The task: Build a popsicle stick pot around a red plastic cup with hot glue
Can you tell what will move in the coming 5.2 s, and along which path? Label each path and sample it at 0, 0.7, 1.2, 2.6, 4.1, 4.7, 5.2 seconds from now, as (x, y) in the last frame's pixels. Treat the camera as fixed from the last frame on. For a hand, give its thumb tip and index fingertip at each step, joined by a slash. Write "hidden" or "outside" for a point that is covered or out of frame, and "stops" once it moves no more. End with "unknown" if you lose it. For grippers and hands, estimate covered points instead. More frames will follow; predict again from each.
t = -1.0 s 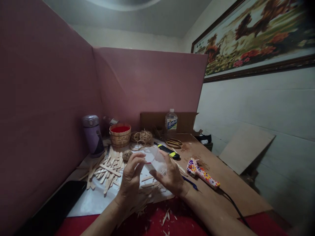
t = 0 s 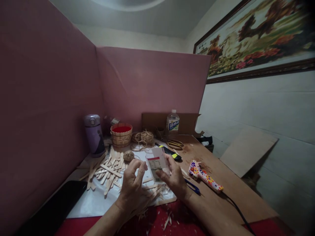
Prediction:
clear plastic cup with printed label: (157, 165) (148, 164) (148, 165) (144, 162) (152, 167) (152, 167) (157, 174)
left hand: (145, 163)/(146, 171) (154, 168)/(144, 156) (152, 169)/(144, 156) (142, 171)/(148, 165) (153, 173)/(148, 160) (157, 174)/(148, 158) (158, 174)/(154, 158)
right hand: (156, 171)/(158, 157) (164, 165)/(161, 159) (166, 160)/(167, 171) (162, 168)/(163, 173) (169, 163)/(162, 161) (163, 167)/(161, 172) (169, 160)/(166, 168)

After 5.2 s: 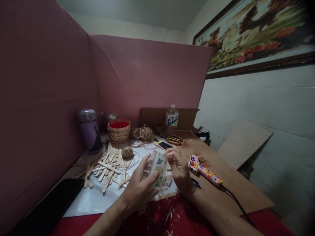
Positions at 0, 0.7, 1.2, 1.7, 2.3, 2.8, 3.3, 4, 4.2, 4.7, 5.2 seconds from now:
clear plastic cup with printed label: (157, 169) (154, 164) (154, 163) (154, 163) (154, 163) (155, 164) (169, 146) (161, 148) (163, 147) stops
left hand: (158, 170)/(153, 154) (156, 164)/(151, 152) (155, 162)/(149, 152) (152, 159)/(151, 151) (156, 163)/(152, 152) (156, 163)/(152, 151) (142, 155)/(137, 152) (147, 165)/(149, 160) (161, 176)/(161, 178) (142, 168)/(142, 170) (140, 188)/(140, 190)
right hand: (169, 156)/(166, 163) (163, 163)/(159, 147) (158, 162)/(159, 146) (158, 160)/(160, 145) (158, 163)/(160, 145) (158, 163)/(159, 145) (166, 151)/(176, 139) (157, 152)/(167, 139) (160, 151)/(170, 139) (161, 153)/(171, 140) (162, 153)/(172, 140)

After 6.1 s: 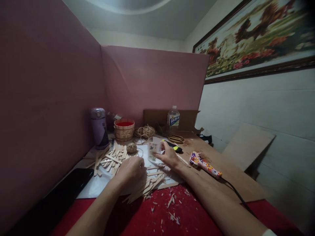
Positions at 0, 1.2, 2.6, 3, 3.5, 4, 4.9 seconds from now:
floral hot glue gun: (203, 165) (203, 165) (203, 165) (203, 165) (202, 163) (203, 156) (195, 140)
left hand: (143, 168)/(142, 171) (142, 160)/(143, 165) (156, 156)/(150, 148) unknown
right hand: (153, 154)/(157, 146) (156, 151)/(157, 140) (161, 145)/(158, 142) (161, 145)/(158, 143) (202, 169)/(202, 157) (204, 154)/(203, 156) (197, 147)/(196, 151)

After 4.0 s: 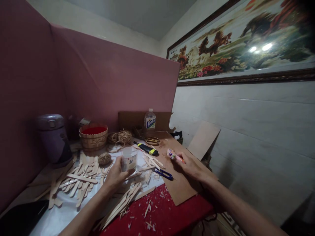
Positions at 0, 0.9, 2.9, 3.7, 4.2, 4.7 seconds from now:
clear plastic cup with printed label: (129, 162) (129, 161) (130, 158) (137, 167) (133, 162) (133, 165)
floral hot glue gun: (175, 158) (169, 150) (152, 148) (154, 152) (152, 154) (151, 155)
left hand: (133, 168)/(128, 162) (133, 169)/(129, 163) (125, 154)/(134, 155) (133, 161)/(142, 156) (128, 157)/(138, 155) (131, 161)/(135, 151)
right hand: (176, 157)/(175, 158) (170, 158)/(169, 160) (143, 155)/(142, 157) (144, 159)/(142, 158) (144, 160)/(141, 154) (143, 162)/(142, 163)

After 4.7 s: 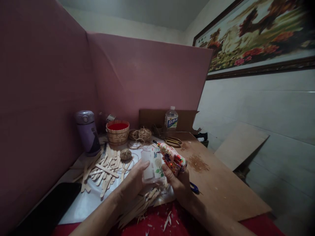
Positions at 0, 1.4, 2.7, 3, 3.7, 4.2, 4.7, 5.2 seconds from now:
floral hot glue gun: (173, 160) (190, 155) (198, 171) stops
left hand: (150, 161)/(154, 151) (149, 158)/(148, 158) (150, 162)/(142, 148) (153, 161)/(154, 157) (151, 162)/(155, 158) (152, 163)/(154, 165) (148, 159)/(154, 160) (152, 161)/(155, 160)
right hand: (163, 165)/(162, 166) (194, 160)/(190, 156) (158, 163)/(157, 167) (167, 154)/(166, 157) (158, 162)/(156, 158) (160, 159)/(158, 161) (157, 166)/(156, 155) (158, 162)/(159, 160)

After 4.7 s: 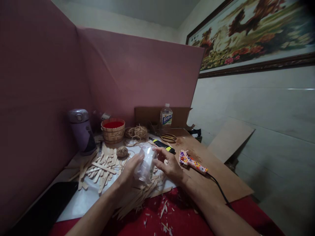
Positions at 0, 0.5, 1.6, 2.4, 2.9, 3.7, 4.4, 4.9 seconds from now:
clear plastic cup with printed label: (146, 165) (149, 165) (151, 163) (148, 162) (153, 164) (150, 159) stops
left hand: (145, 154)/(150, 155) (148, 156)/(151, 155) (150, 157)/(151, 152) (157, 168)/(146, 148) (152, 163)/(152, 150) (151, 161)/(148, 149) (153, 168)/(149, 148) (157, 168)/(151, 148)
right hand: (153, 160)/(152, 151) (154, 157)/(155, 155) (159, 154)/(155, 150) (155, 162)/(152, 146) (157, 155)/(154, 146) (155, 157)/(150, 148) (153, 165)/(152, 145) (152, 168)/(151, 146)

